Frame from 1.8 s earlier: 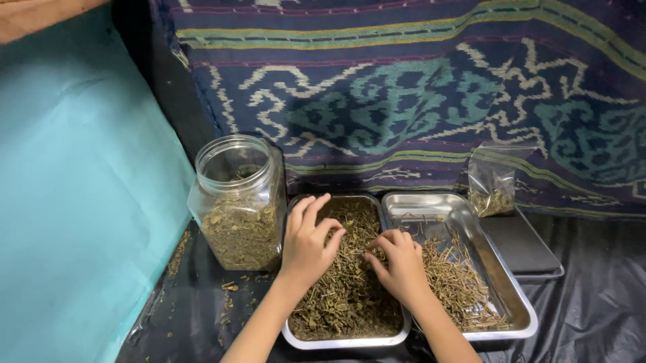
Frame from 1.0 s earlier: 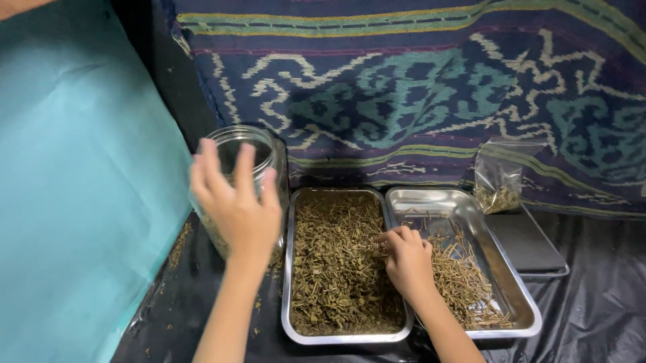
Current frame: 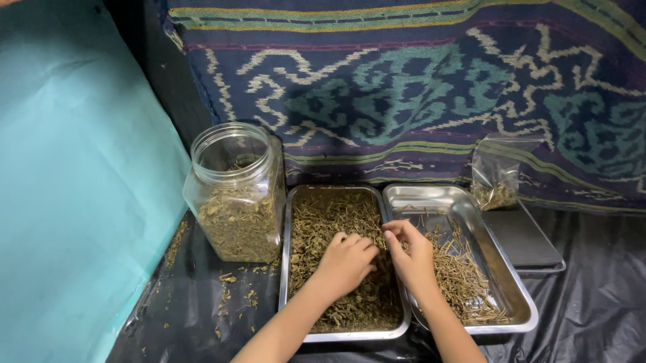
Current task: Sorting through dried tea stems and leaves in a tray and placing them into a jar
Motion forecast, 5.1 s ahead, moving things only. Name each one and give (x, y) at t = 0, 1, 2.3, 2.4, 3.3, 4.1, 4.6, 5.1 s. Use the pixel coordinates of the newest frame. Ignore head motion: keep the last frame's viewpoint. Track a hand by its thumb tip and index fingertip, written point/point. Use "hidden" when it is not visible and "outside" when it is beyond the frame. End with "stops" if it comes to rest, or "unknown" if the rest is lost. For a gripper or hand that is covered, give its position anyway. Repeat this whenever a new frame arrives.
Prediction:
small dried tea leaf piece: hidden hidden (361, 246) (361, 246) (362, 245) (278, 164) hidden hidden
left hand: (370, 267)/(373, 251) (354, 255)/(356, 236) (360, 249)/(355, 248) (362, 250)/(356, 249) (359, 248)/(360, 249) (279, 162)/(274, 167) (257, 157)/(256, 149) (345, 249)/(340, 237)
right hand: (385, 235)/(382, 228) (364, 257)/(361, 248) (363, 256)/(363, 250) (365, 255)/(366, 253) (359, 259)/(365, 254) (362, 257)/(366, 257) (367, 250)/(366, 251) (366, 253)/(366, 253)

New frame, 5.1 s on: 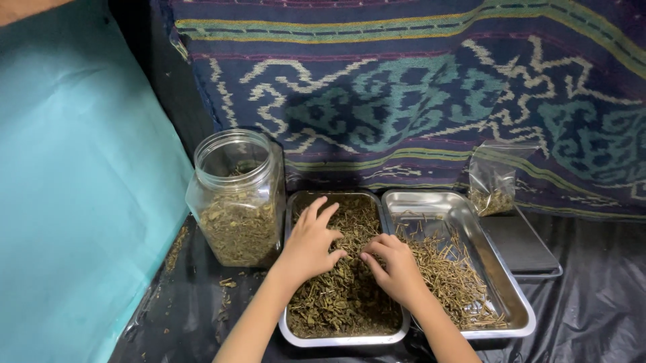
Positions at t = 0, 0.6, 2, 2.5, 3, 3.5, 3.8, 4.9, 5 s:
small dried tea leaf piece: hidden hidden (359, 246) (360, 248) (360, 250) (328, 216) (242, 159) hidden hidden
left hand: (344, 253)/(339, 241) (343, 247)/(338, 245) (355, 252)/(354, 245) (355, 251)/(357, 244) (357, 256)/(359, 248) (327, 209)/(327, 205) (245, 165)/(243, 156) (349, 240)/(346, 224) (348, 247)/(345, 233)

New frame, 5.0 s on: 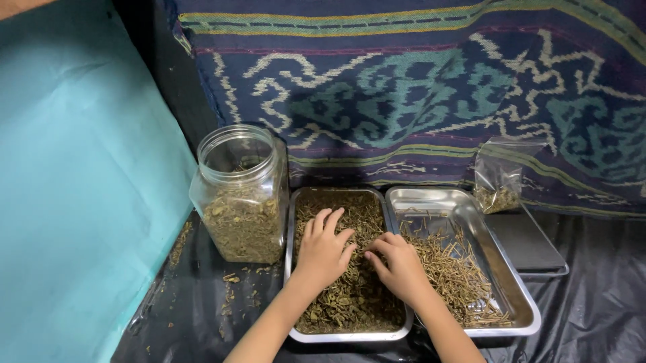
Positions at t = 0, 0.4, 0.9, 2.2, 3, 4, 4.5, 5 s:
left hand: (352, 244)/(350, 231) (347, 242)/(346, 239) (355, 250)/(356, 248) (340, 236)/(341, 235) (363, 255)/(358, 255) (342, 246)/(344, 240) (350, 248)/(348, 250) (359, 258)/(363, 255)
right hand: (370, 256)/(370, 255) (370, 256)/(371, 253) (370, 255)/(370, 250) (433, 242)/(441, 241) (369, 254)/(361, 250) (388, 240)/(387, 238) (402, 243)/(395, 219) (357, 263)/(355, 253)

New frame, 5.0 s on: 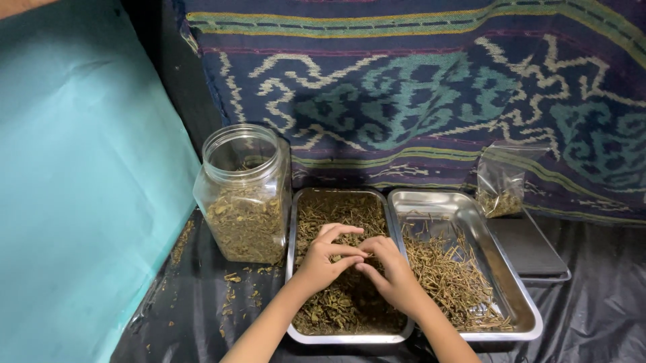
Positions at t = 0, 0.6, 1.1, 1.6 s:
right hand: (359, 265)/(357, 255) (365, 258)/(361, 255) (373, 253)/(371, 253) (404, 257)/(414, 258)

